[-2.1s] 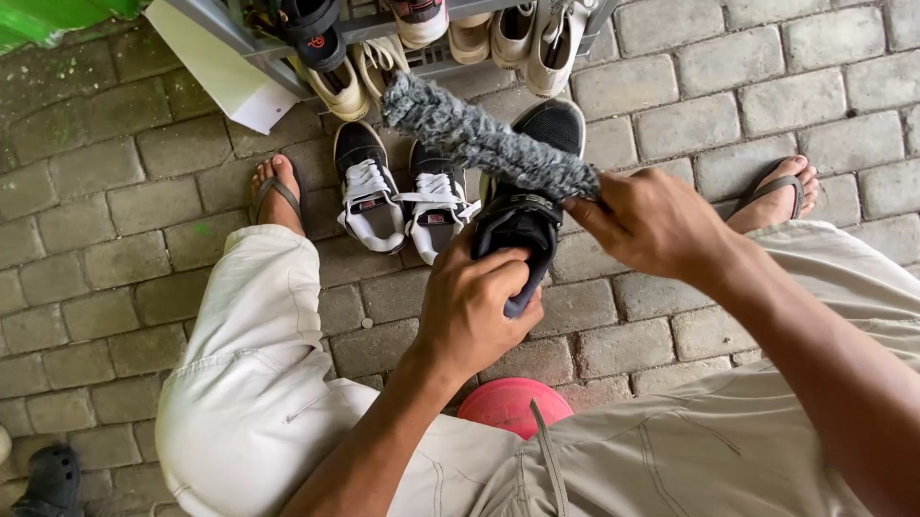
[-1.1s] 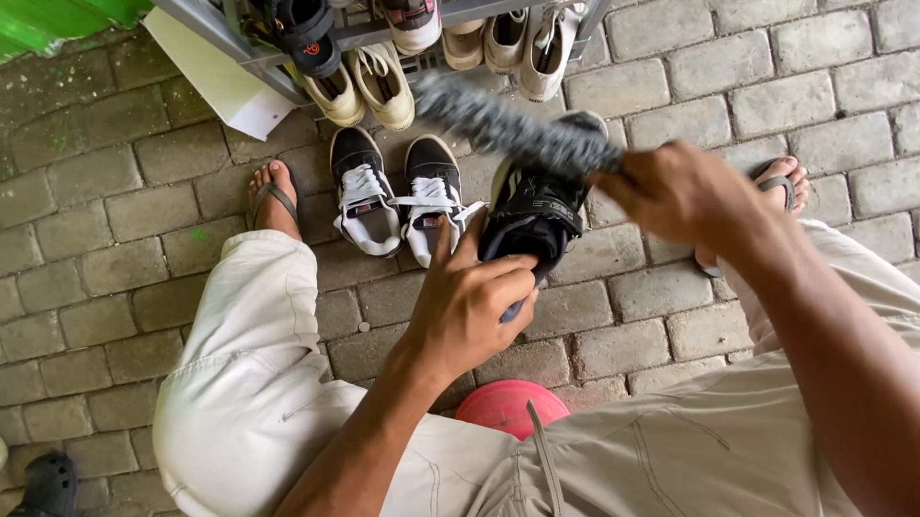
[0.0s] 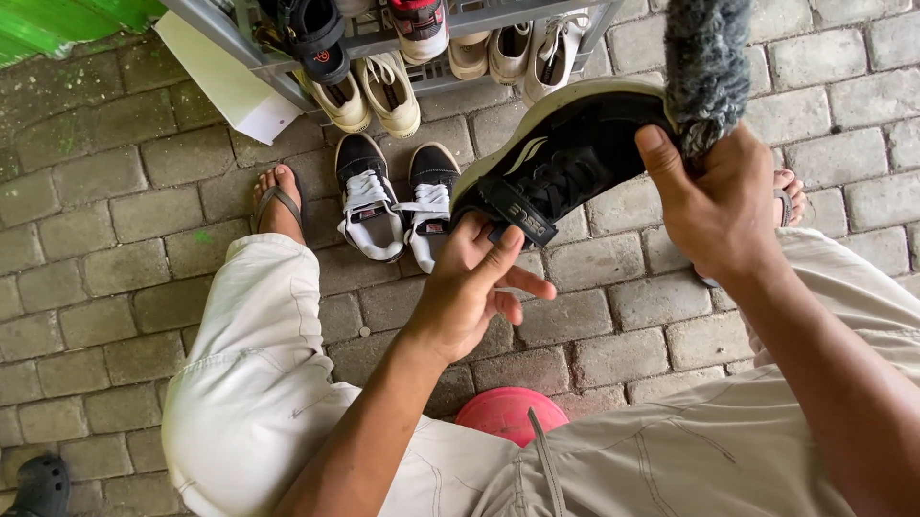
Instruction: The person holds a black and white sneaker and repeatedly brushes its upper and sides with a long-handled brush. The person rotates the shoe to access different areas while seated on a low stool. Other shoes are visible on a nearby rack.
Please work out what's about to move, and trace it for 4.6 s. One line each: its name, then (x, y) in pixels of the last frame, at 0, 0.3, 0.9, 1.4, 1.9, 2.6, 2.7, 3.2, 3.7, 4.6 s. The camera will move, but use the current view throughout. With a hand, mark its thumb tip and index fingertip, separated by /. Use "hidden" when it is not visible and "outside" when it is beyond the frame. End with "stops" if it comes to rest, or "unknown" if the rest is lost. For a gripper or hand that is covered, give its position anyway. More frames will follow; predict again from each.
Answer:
black sneaker with thick white sole and strap: (563, 165) (537, 180) (460, 191) (444, 186) (432, 193) (496, 198) (486, 194) (482, 191) (473, 178) (460, 196)
fluffy gray duster brush: (706, 57) (668, 66) (552, 85) (530, 86) (483, 133) (489, 125) (489, 122) (481, 181) (470, 182) (512, 147)
left hand: (520, 234)/(525, 219) (517, 233)/(523, 252) (472, 214)/(481, 195) (480, 221)/(488, 224) (446, 218)/(467, 199) (499, 228)/(515, 246) (506, 235)/(515, 266) (490, 226)/(496, 259) (470, 219)/(482, 247) (456, 217)/(478, 237)
right hand: (638, 134)/(685, 202) (615, 154)/(672, 209) (632, 152)/(623, 102) (615, 153)/(608, 105) (590, 197)/(577, 145) (589, 179)/(587, 128) (595, 185)/(589, 136) (590, 216)/(579, 165) (581, 211)/(573, 198) (597, 177)/(598, 152)

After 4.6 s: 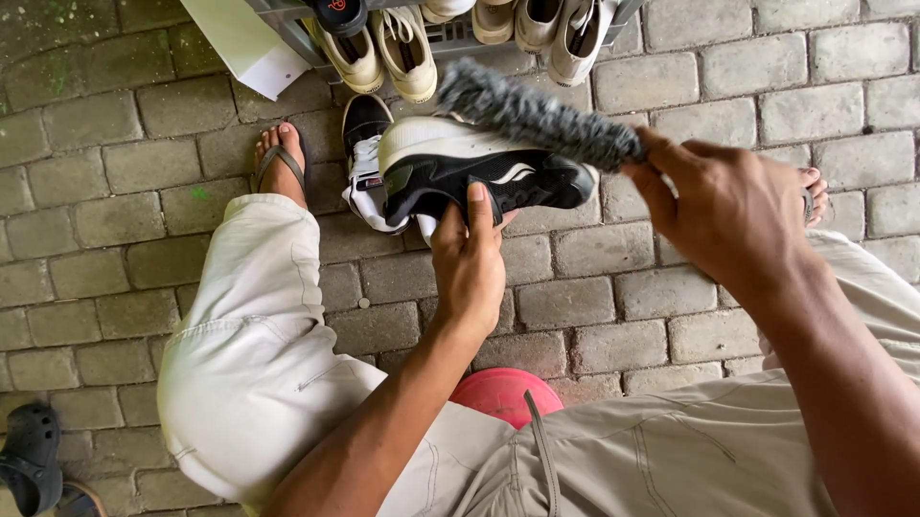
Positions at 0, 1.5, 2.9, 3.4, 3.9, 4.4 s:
black sneaker with thick white sole and strap: (483, 169) (526, 188) (488, 148) (466, 158) (484, 157) (489, 164)
fluffy gray duster brush: (543, 121) (473, 207) (459, 158) (529, 64) (555, 60) (483, 151)
left hand: (477, 192)/(497, 216) (557, 241)/(552, 257) (480, 200)/(496, 195) (458, 188)/(476, 175) (451, 182)/(467, 162) (467, 188)/(484, 176)
right hand: (633, 160)/(636, 132) (578, 221)/(564, 175) (569, 205)/(562, 137) (612, 135)/(617, 80) (630, 156)/(629, 141) (591, 201)/(578, 162)

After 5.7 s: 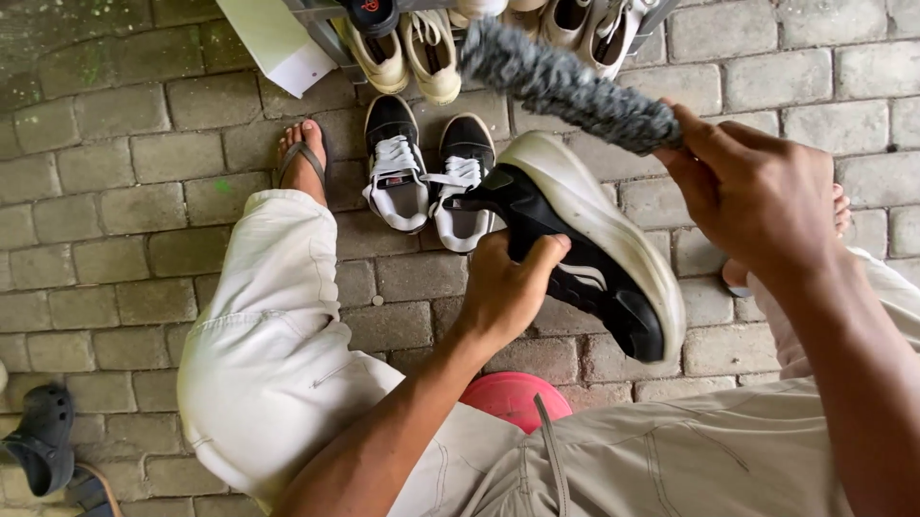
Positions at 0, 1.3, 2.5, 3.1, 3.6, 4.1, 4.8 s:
black sneaker with thick white sole and strap: (582, 241) (582, 252) (558, 222) (543, 198) (497, 156) (475, 149) (477, 154)
fluffy gray duster brush: (572, 92) (536, 207) (544, 159) (532, 162) (520, 168) (525, 139) (560, 78)
left hand: (557, 243)/(537, 272) (554, 239)/(549, 250) (558, 229)/(530, 254) (571, 223)/(553, 231) (482, 180)/(502, 191) (451, 164)/(470, 150) (455, 170)/(479, 177)
right hand: (670, 149)/(670, 106) (654, 239)/(694, 250) (646, 211)/(681, 229) (625, 215)/(661, 225) (611, 233)/(637, 219) (614, 201)/(634, 206) (647, 164)/(669, 188)

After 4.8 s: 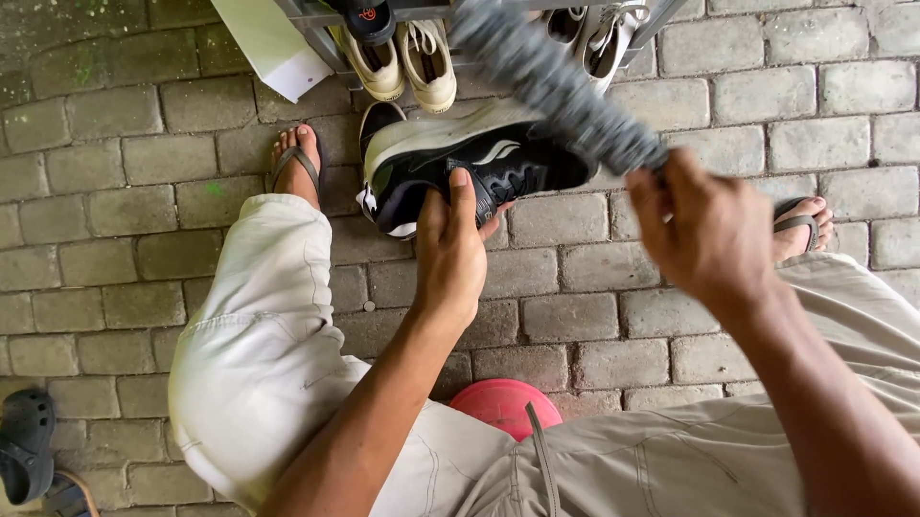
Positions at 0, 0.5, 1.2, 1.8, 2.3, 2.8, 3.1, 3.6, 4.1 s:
black sneaker with thick white sole and strap: (477, 161) (505, 164) (546, 211) (574, 265) (590, 285) (579, 255) (567, 261) (549, 228) (549, 231)
fluffy gray duster brush: (561, 89) (580, 98) (518, 202) (548, 151) (575, 131) (583, 122) (569, 131) (547, 138) (549, 135)
left hand: (456, 177)/(479, 184) (485, 179)/(489, 165) (554, 247)/(508, 279) (590, 282)/(542, 286) (598, 312)/(553, 313) (580, 301)/(561, 290) (575, 287)/(557, 287) (560, 229)/(533, 251) (569, 239)/(528, 261)
right hand: (644, 176)/(665, 199) (664, 182)/(693, 212) (630, 250)/(658, 254) (630, 204)/(675, 217) (652, 178)/(683, 204) (652, 165)/(694, 192) (641, 179)/(683, 199) (629, 203)/(670, 227) (630, 209)/(665, 226)

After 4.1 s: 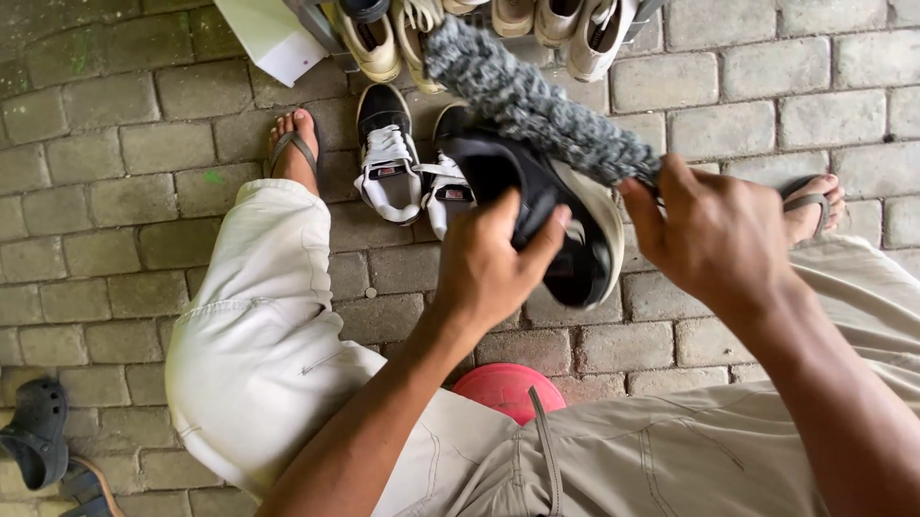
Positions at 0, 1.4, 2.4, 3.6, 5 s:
black sneaker with thick white sole and strap: (543, 208) (387, 113) (396, 116) (613, 268) (566, 215)
fluffy gray duster brush: (543, 109) (603, 143) (560, 129) (573, 58) (553, 86)
left hand: (564, 215)/(523, 240) (388, 123)/(382, 109) (364, 113)/(370, 103) (612, 301)/(588, 297) (562, 267)/(527, 232)
right hand: (628, 184)/(665, 201) (707, 205)/(723, 210) (651, 205)/(687, 222) (626, 157)/(690, 160) (610, 246)/(669, 208)

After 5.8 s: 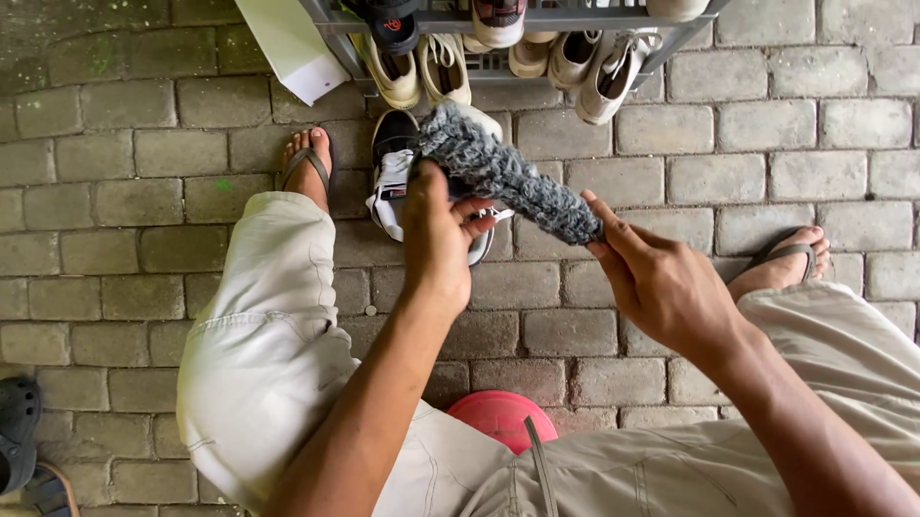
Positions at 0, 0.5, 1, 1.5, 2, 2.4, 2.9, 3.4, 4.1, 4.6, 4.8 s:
black sneaker with thick white sole and strap: (463, 161) (497, 145) (538, 193) (472, 140) (412, 146) (463, 170) (549, 170) (547, 192) (578, 213) stops
fluffy gray duster brush: (510, 175) (520, 162) (496, 161) (518, 170) (575, 137) (512, 161) (518, 159) (513, 169) (592, 98) (543, 144) (596, 102)
left hand: (423, 164)/(453, 165) (463, 172)/(478, 204) (519, 218)/(547, 216) (412, 172)/(453, 174) (375, 162)/(417, 156) (538, 239)/(532, 239) (556, 237)/(540, 234) (550, 231)/(521, 249) (562, 259)/(526, 280) (556, 253)/(514, 280) (556, 253)/(517, 282)
right hand: (596, 252)/(588, 190) (605, 243)/(597, 183) (587, 247)/(583, 189) (611, 221)/(593, 178) (648, 220)/(649, 204) (597, 231)/(599, 200) (617, 238)/(606, 192) (605, 236)/(596, 209) (664, 180)/(663, 153) (651, 215)/(638, 191) (668, 191)/(667, 158)

